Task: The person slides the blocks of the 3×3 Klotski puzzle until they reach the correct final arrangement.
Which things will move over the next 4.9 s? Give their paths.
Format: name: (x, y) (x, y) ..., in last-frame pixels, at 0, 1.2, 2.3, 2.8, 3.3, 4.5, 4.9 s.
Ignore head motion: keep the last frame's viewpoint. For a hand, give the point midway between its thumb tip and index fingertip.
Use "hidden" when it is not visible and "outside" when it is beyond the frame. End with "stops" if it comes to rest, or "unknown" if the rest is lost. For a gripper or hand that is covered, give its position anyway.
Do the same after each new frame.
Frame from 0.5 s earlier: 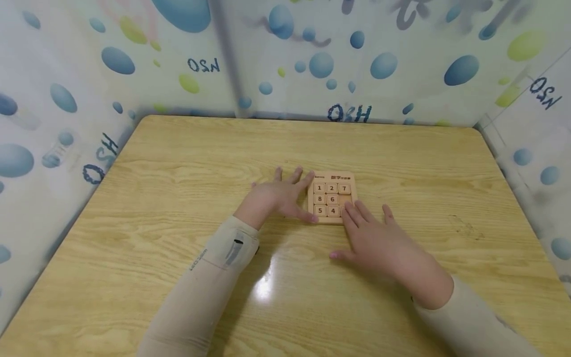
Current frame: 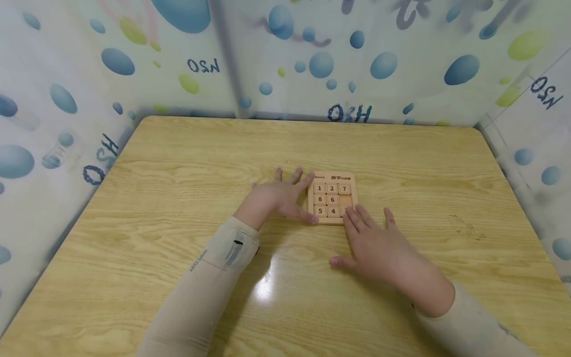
wooden number tile 4: (334, 211) (334, 211) (346, 212) hidden hidden (346, 212) (346, 212)
wooden number tile 6: (333, 199) (333, 199) (333, 199) hidden hidden (333, 211) (333, 211)

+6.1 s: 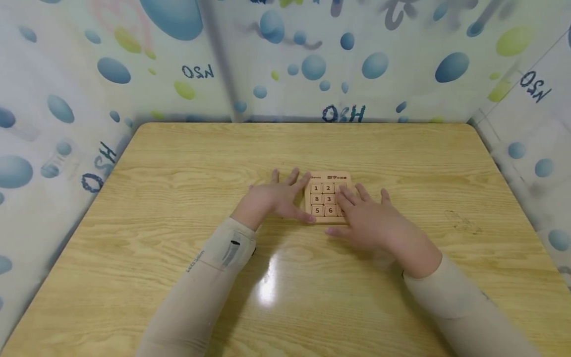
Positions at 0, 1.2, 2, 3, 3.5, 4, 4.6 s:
right hand: (325, 211) (316, 220) (310, 218) (310, 215) unknown

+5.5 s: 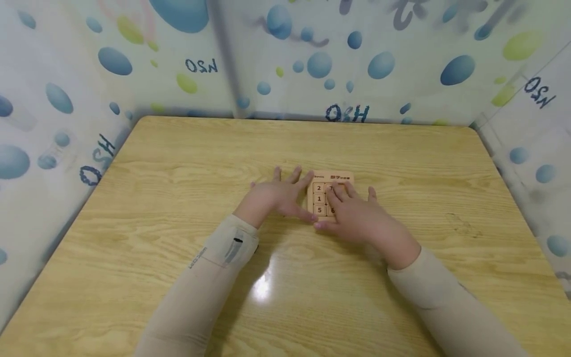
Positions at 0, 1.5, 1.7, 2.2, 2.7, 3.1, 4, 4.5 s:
wooden number tile 2: (319, 187) (319, 187) (319, 187) (319, 187) (319, 187) (319, 187) (328, 188) (332, 188)
wooden number tile 7: (333, 187) (331, 188) (331, 188) (332, 187) (332, 198) stops

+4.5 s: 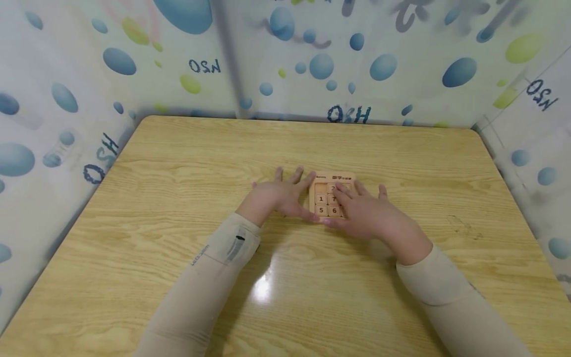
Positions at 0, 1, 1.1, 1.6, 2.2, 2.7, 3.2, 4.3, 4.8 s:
wooden number tile 1: (321, 199) hidden hidden (321, 188) stops
wooden number tile 5: (321, 210) (321, 210) (321, 210) (321, 210) (321, 210) (321, 210) (321, 210) (319, 199) (318, 198)

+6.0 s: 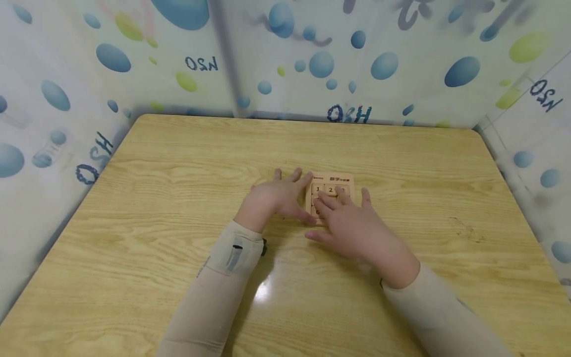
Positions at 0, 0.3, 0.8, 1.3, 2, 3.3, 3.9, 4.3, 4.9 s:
wooden number tile 4: (345, 213) (345, 213) (345, 213) (345, 213) (345, 213) hidden (342, 213) (332, 213) (331, 213)
wooden number tile 5: (319, 200) (321, 201) (331, 201) stops
wooden number tile 7: (331, 207) (331, 209) (331, 212) hidden hidden (329, 213) (318, 212) stops
right hand: (306, 217) (306, 216) (319, 218) (309, 232) (311, 234) (318, 224) (320, 231) (319, 232) unknown

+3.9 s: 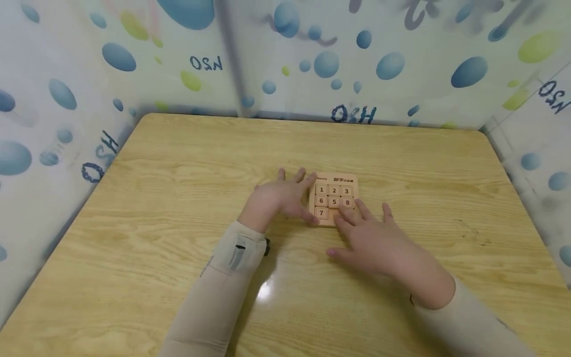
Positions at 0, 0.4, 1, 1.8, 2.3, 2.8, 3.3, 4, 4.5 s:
wooden number tile 4: (346, 214) (336, 214) (334, 214) (334, 214) (334, 214) (334, 214) hidden hidden hidden
wooden number tile 5: (335, 201) (335, 201) (335, 201) (335, 201) (341, 203) hidden hidden (348, 203) hidden
wooden number tile 6: (321, 200) (321, 200) (321, 200) (321, 200) (321, 200) (321, 200) (330, 203) (336, 203) (336, 203)

